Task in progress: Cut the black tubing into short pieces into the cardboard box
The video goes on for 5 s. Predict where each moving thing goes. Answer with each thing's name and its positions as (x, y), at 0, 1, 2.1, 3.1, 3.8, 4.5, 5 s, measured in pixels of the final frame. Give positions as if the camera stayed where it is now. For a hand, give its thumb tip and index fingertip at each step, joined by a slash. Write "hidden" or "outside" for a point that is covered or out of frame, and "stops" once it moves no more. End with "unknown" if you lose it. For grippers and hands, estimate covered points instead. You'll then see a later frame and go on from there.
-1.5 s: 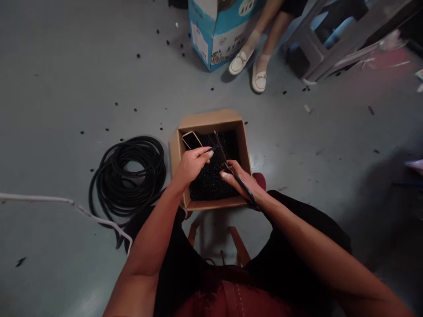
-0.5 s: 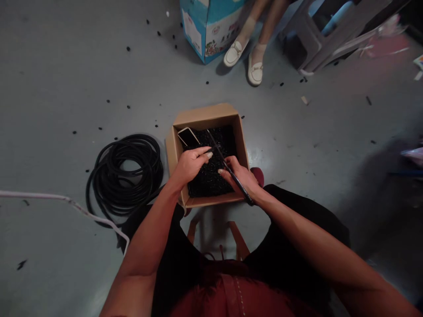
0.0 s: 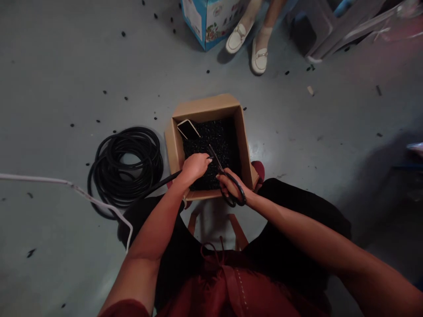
black-handled scissors: (223, 172) (224, 157) (222, 157) (221, 158) (225, 160) (223, 169) (221, 185)
coiled black tubing: (210, 158) (204, 140) (205, 140) (205, 142) (208, 145) (208, 153) (209, 164)
left hand: (210, 159)/(210, 164) (204, 144)/(208, 142) (205, 143)/(209, 143) (206, 146)/(210, 144) (209, 150)/(211, 156) (209, 156)/(208, 163) (211, 165)/(208, 169)
right hand: (216, 176)/(222, 177) (216, 162)/(217, 162) (215, 167)/(216, 159) (212, 170)/(216, 160) (215, 169)/(216, 161) (213, 172)/(219, 178) (210, 183)/(215, 188)

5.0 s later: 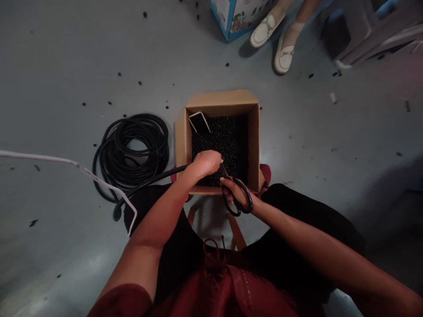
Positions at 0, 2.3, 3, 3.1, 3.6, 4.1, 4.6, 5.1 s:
black-handled scissors: (230, 182) hidden (233, 162) (233, 162) (233, 161) (235, 158) stops
coiled black tubing: (220, 159) (217, 151) (218, 138) (219, 138) (220, 140) (219, 137) stops
left hand: (222, 161)/(218, 164) (215, 155)/(213, 162) (217, 143)/(218, 146) (218, 142)/(217, 149) (219, 144)/(219, 151) (218, 141)/(221, 142) (220, 138)/(222, 138) (218, 137)/(221, 139)

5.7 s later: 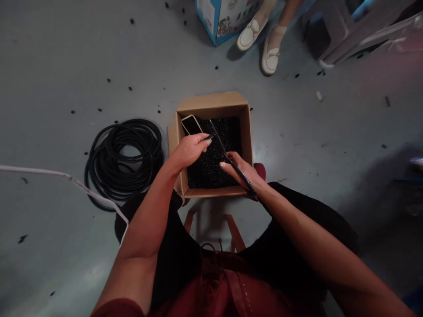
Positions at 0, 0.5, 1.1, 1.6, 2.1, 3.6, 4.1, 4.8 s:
black-handled scissors: (228, 158) (227, 158) (228, 160) (226, 163) (223, 168) (226, 159) stops
coiled black tubing: (210, 137) (211, 139) (213, 144) (213, 147) (210, 155) (209, 138) (212, 141) (213, 140)
left hand: (209, 141)/(214, 143) (211, 142)/(213, 148) (212, 149)/(212, 156) (212, 151)/(208, 160) (210, 157)/(207, 164) (208, 141)/(212, 144) (212, 144)/(215, 148) (213, 143)/(216, 148)
right hand: (220, 165)/(222, 159) (220, 165)/(223, 160) (220, 165)/(223, 164) (219, 167)/(226, 169) (216, 173)/(225, 174) (219, 166)/(223, 163) stops

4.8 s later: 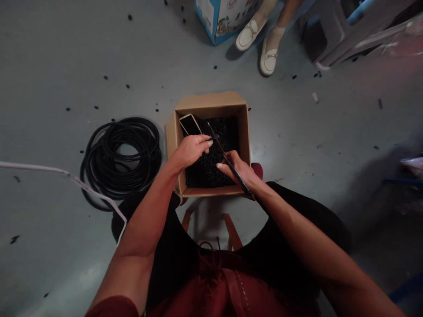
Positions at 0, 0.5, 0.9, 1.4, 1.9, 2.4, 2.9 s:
black-handled scissors: (225, 158) (226, 161) (223, 167) (229, 158) (227, 156) stops
coiled black tubing: (211, 139) (212, 142) (213, 150) (212, 139) (206, 133) (207, 135) (209, 139)
left hand: (211, 142)/(214, 147) (211, 145)/(212, 153) (212, 152)/(211, 160) (210, 143)/(215, 142) (205, 138)/(208, 133) (207, 139)/(211, 137) (208, 142)/(212, 143)
right hand: (218, 166)/(223, 162) (219, 166)/(225, 165) (217, 171)/(223, 173) (220, 160)/(225, 164) (219, 161)/(223, 160) stops

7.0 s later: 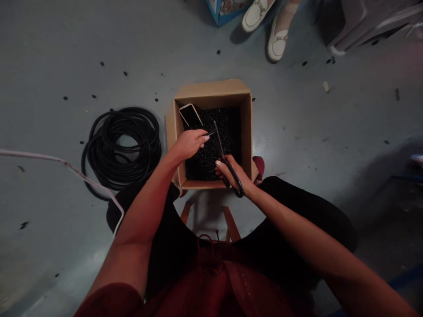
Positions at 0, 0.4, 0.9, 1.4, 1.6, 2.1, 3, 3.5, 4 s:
black-handled scissors: (225, 159) (226, 156) (225, 155) (230, 153) (228, 154) (225, 160) (225, 161) (225, 155) (226, 155)
coiled black tubing: (209, 134) (212, 134) (211, 137) (209, 139) (211, 137) (208, 143) (208, 133) stops
left hand: (207, 137)/(207, 144) (210, 137)/(211, 143) (211, 140)/(212, 145) (210, 144)/(210, 146) (210, 141)/(207, 149) (208, 147)/(202, 156) (206, 138)/(205, 146) (207, 138)/(209, 142) (209, 140)/(211, 145)
right hand: (214, 162)/(218, 163) (215, 162)/(219, 160) (216, 163)/(222, 159) (221, 157)/(226, 158) (222, 161)/(225, 158) (222, 168)/(224, 166) (216, 164)/(220, 165) (217, 159)/(218, 158) (217, 159)/(219, 157)

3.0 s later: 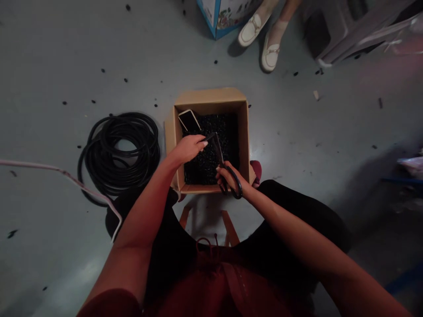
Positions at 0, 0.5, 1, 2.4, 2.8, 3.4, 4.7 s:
coiled black tubing: (208, 138) (207, 138) (209, 140) (208, 149) (207, 151) (206, 138) (209, 145)
left hand: (205, 143)/(204, 150) (207, 143)/(208, 147) (208, 144)/(210, 150) (208, 153)/(204, 160) (206, 154)/(206, 159) (204, 143)/(206, 145) (206, 150)/(209, 150)

